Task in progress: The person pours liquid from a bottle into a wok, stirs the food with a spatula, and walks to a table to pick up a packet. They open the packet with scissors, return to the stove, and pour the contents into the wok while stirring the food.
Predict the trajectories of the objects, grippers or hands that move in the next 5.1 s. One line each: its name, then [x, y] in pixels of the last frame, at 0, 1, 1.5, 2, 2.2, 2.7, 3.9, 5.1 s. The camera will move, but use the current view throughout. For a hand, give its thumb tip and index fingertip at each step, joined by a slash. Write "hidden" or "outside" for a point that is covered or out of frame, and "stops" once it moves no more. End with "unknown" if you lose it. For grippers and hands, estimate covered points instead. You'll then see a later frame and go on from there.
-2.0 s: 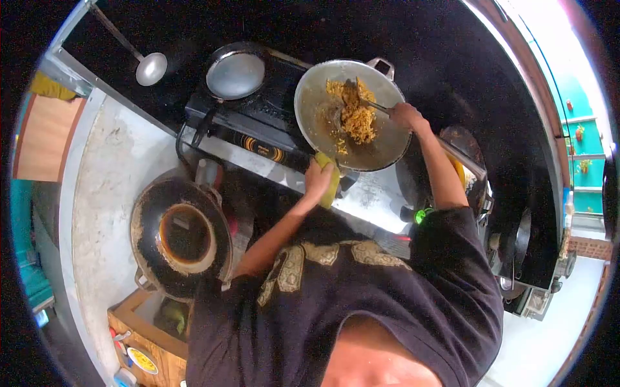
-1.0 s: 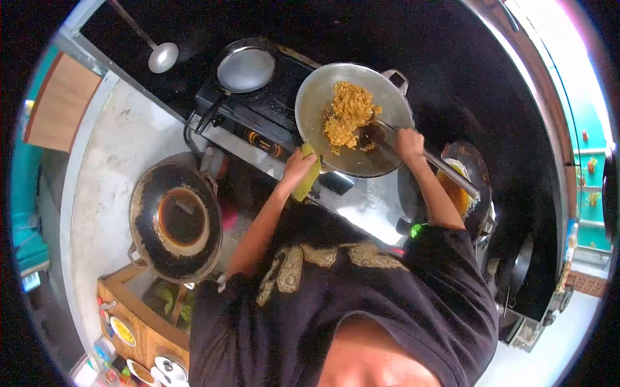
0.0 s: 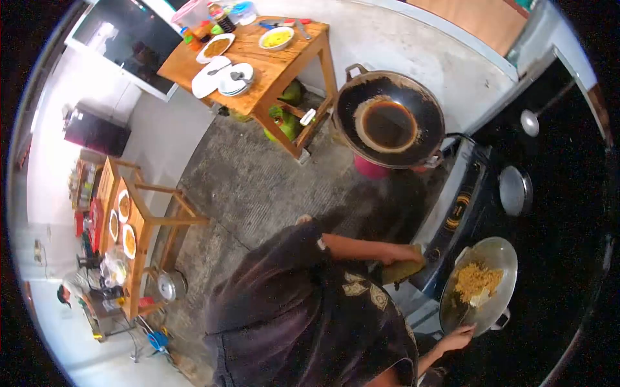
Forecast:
long metal spatula: [463, 321] hidden hidden hidden hidden outside hidden hidden
left hand: [422, 261]/[419, 268] [224, 239]/[230, 246] [196, 220]/[204, 224] [161, 249]/[166, 253] [153, 255]/[158, 258] [190, 249]/[197, 244] [175, 299]/[180, 300] [147, 321]/[149, 321]
right hand: [472, 324]/[474, 324] [264, 61]/[267, 63] [210, 140]/[213, 141] [146, 175]/[148, 177] [137, 204]/[141, 202] [147, 258]/[148, 252] [110, 243]/[108, 242] [139, 323]/[139, 322]

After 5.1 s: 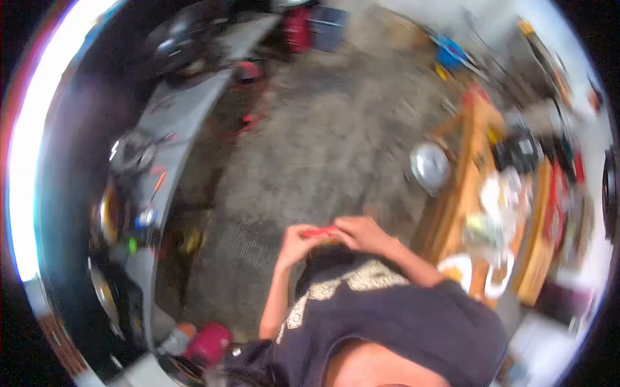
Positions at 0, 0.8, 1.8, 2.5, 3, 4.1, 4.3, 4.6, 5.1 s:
red seasoning packet: [318, 232] [456, 105] [353, 7] outside outside outside outside [320, 14] [349, 115]
black-handled scissors: hidden [482, 154] [415, 45] outside outside [364, 6] [361, 7] [324, 3] [302, 86]
left hand: [324, 237]/[322, 235] [461, 105]/[459, 106] [355, 4]/[355, 6] outside outside outside outside [322, 10]/[321, 13] [344, 106]/[342, 111]
right hand: [336, 235]/[344, 231] [477, 161]/[482, 165] [414, 45]/[412, 51] outside outside [372, 12]/[377, 14] [364, 12]/[370, 12] [327, 13]/[332, 11] [300, 91]/[293, 89]

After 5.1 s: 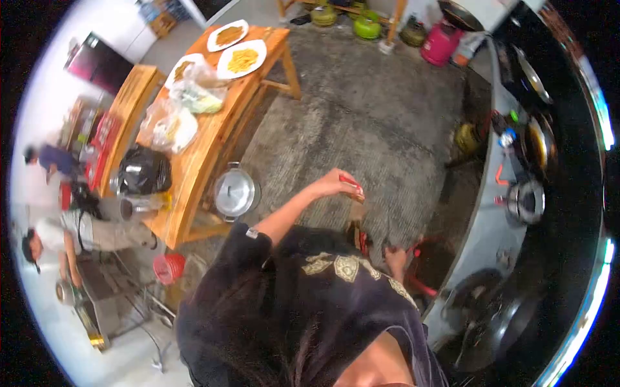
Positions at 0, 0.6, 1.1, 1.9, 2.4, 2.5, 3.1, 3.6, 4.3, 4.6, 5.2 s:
red seasoning packet: [351, 184] [283, 119] [245, 61] [325, 15] [445, 20] [457, 18] [516, 52] [542, 82] stops
black-handled scissors: [387, 244] [326, 75] [261, 28] outside hidden hidden hidden hidden hidden hidden hidden
left hand: [356, 193]/[357, 190] [290, 116]/[292, 117] [244, 62]/[244, 62] [323, 8]/[328, 5] [445, 12]/[451, 13] [458, 11]/[465, 13] [478, 11]/[481, 13] [497, 31]/[497, 33] [501, 36]/[500, 38] unknown
right hand: [384, 247]/[391, 251] [337, 85]/[343, 81] [270, 33]/[272, 29] [325, 20]/[319, 26] [445, 24]/[437, 23] [455, 23]/[450, 22] [519, 53]/[518, 53] [542, 81]/[541, 82] stops

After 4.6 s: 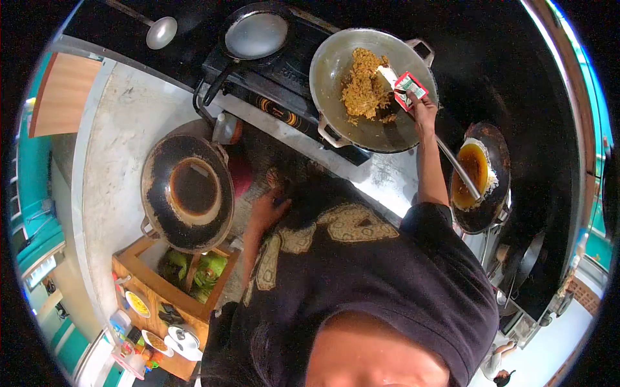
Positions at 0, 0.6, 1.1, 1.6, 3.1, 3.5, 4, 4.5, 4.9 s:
red seasoning packet: [410, 91] [415, 92] [411, 75] [415, 84] [403, 71] [407, 81] stops
right hand: [408, 93]/[409, 91] [414, 92]/[415, 92] [412, 75]/[413, 77] [415, 85]/[416, 82] [406, 74]/[406, 77] [408, 84]/[408, 86] stops

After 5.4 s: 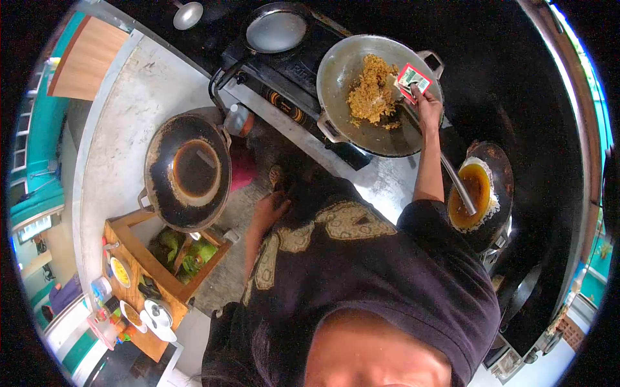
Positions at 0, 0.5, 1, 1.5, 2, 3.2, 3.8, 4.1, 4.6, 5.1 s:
red seasoning packet: [413, 82] [416, 84] [408, 84] [413, 87] [408, 81] [313, 194] [255, 385] outside outside outside
left hand: [287, 203]/[281, 193] [292, 208]/[285, 199] [290, 216]/[284, 206] [274, 221]/[267, 213] [280, 229]/[275, 219] [269, 336]/[266, 333] [254, 386]/[251, 386] outside outside outside
right hand: [414, 87]/[412, 87] [416, 88]/[414, 86] [409, 88]/[408, 87] [413, 91]/[413, 89] [410, 85]/[410, 83] [320, 164]/[312, 148] [245, 371]/[250, 367] outside/[261, 383] [254, 360]/[251, 359] [247, 378]/[244, 378]

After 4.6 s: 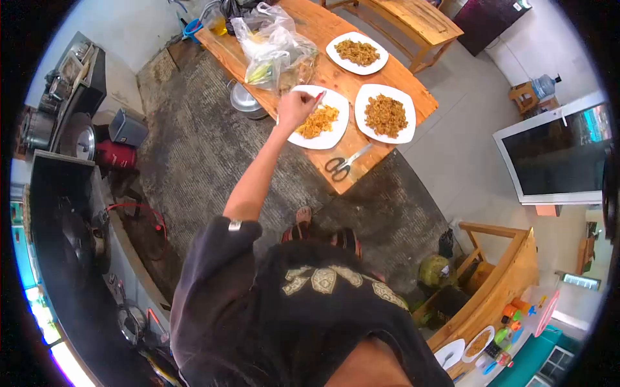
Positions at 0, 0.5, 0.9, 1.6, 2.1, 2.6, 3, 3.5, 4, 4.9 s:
red seasoning packet: [319, 99] [322, 60] [317, 56] [306, 65] hidden hidden hidden hidden hidden hidden
clear packet with red logo: hidden hidden hidden hidden [163, 339] [163, 339] [162, 342] [189, 385] outside outside
left hand: [317, 101]/[312, 102] [324, 57]/[321, 60] [319, 61]/[314, 59] [319, 95]/[317, 106] [291, 313]/[293, 310] [291, 323]/[295, 321] [211, 355]/[215, 354] [187, 386]/[190, 386] outside outside
right hand: [374, 268]/[374, 276] [416, 205]/[419, 212] [415, 187]/[423, 193] [391, 162]/[394, 165] [287, 202]/[292, 199] [184, 303]/[184, 296] [161, 342]/[155, 340] outside outside outside

